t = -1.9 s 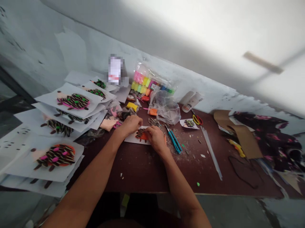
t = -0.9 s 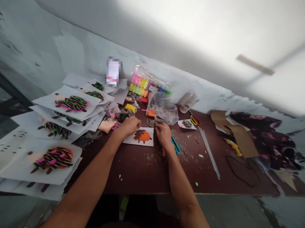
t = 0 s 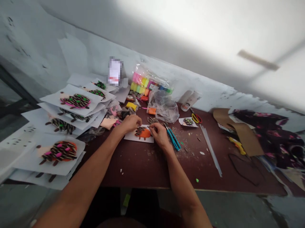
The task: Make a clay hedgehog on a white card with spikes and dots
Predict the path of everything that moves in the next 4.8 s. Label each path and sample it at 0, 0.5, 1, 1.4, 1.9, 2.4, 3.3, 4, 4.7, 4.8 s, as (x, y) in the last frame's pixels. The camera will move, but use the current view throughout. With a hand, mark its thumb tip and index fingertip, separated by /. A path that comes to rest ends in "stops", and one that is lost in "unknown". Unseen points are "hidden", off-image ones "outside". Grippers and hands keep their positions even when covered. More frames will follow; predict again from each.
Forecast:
right hand: (151, 128)/(148, 128) (148, 130)/(144, 131) (148, 131)/(143, 131) (147, 131)/(143, 131) (146, 130)/(142, 131) (145, 131)/(143, 133) (157, 128)/(156, 128) (157, 127)/(154, 127) (160, 126)/(157, 123) (160, 127)/(157, 124)

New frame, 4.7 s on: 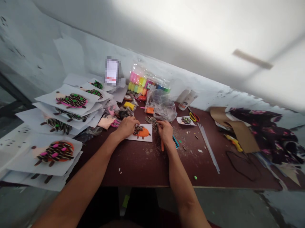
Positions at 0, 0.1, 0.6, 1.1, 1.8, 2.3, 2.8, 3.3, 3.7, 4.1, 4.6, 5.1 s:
striped sunflower seed: (157, 124) (157, 124) (157, 122) (147, 126) (143, 129) (142, 129) (141, 130) hidden hidden hidden hidden hidden
right hand: (158, 125)/(155, 122) (158, 126)/(156, 123) (157, 123)/(155, 122) (148, 128)/(146, 125) (145, 130)/(142, 131) (143, 130)/(141, 131) (144, 131)/(141, 132) (143, 131)/(141, 133) (155, 125)/(152, 124) (156, 126)/(153, 126) (154, 128)/(151, 128) (156, 126)/(153, 124)

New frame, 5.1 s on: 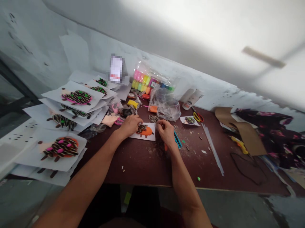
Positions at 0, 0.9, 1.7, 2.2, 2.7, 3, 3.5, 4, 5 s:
striped sunflower seed: (156, 124) (147, 129) (146, 130) (145, 130) hidden hidden hidden hidden hidden
right hand: (159, 125)/(156, 123) (149, 131)/(146, 132) (147, 130)/(144, 133) (148, 131)/(145, 132) (146, 131)/(144, 133) (147, 131)/(144, 134) (151, 129)/(148, 130) (159, 127)/(156, 126) (155, 126)/(151, 125)

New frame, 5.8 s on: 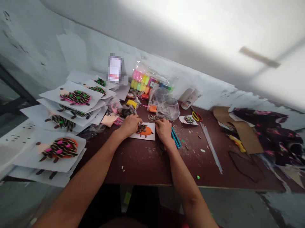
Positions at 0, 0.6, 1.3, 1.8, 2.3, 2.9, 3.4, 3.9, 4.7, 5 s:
striped sunflower seed: hidden hidden hidden (160, 121) (155, 125) (153, 127) (153, 125) (145, 130) (144, 130) hidden
right hand: (155, 124)/(154, 122) (162, 126)/(159, 125) (160, 124)/(158, 124) (163, 123)/(159, 121) (156, 125)/(157, 128) (155, 128)/(153, 128) (155, 127)/(153, 127) (147, 132)/(144, 133) (144, 131)/(142, 134) (144, 131)/(141, 133)

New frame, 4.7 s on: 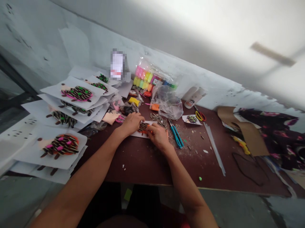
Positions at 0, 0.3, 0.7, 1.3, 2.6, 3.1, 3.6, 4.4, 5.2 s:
striped sunflower seed: hidden hidden hidden (161, 123) (148, 130) (147, 131) hidden hidden hidden
right hand: (146, 130)/(144, 132) (146, 129)/(143, 132) (156, 125)/(153, 126) (163, 123)/(160, 123) (148, 131)/(146, 132) (147, 131)/(145, 132) (147, 130)/(144, 132) (154, 126)/(152, 128) (164, 124)/(162, 124)

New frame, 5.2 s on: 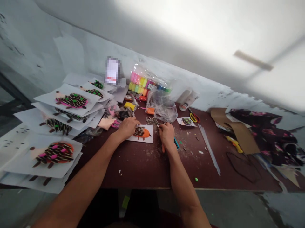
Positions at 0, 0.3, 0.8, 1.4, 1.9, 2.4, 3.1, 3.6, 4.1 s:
striped sunflower seed: hidden (158, 126) (152, 126) (148, 128) (145, 128) (145, 129) hidden hidden hidden
right hand: (159, 127)/(158, 127) (160, 126)/(157, 126) (153, 127)/(150, 126) (149, 128)/(146, 128) (149, 130)/(144, 129) (147, 130)/(143, 129) (148, 129)/(145, 129) (155, 127)/(152, 128) (146, 130)/(143, 128)

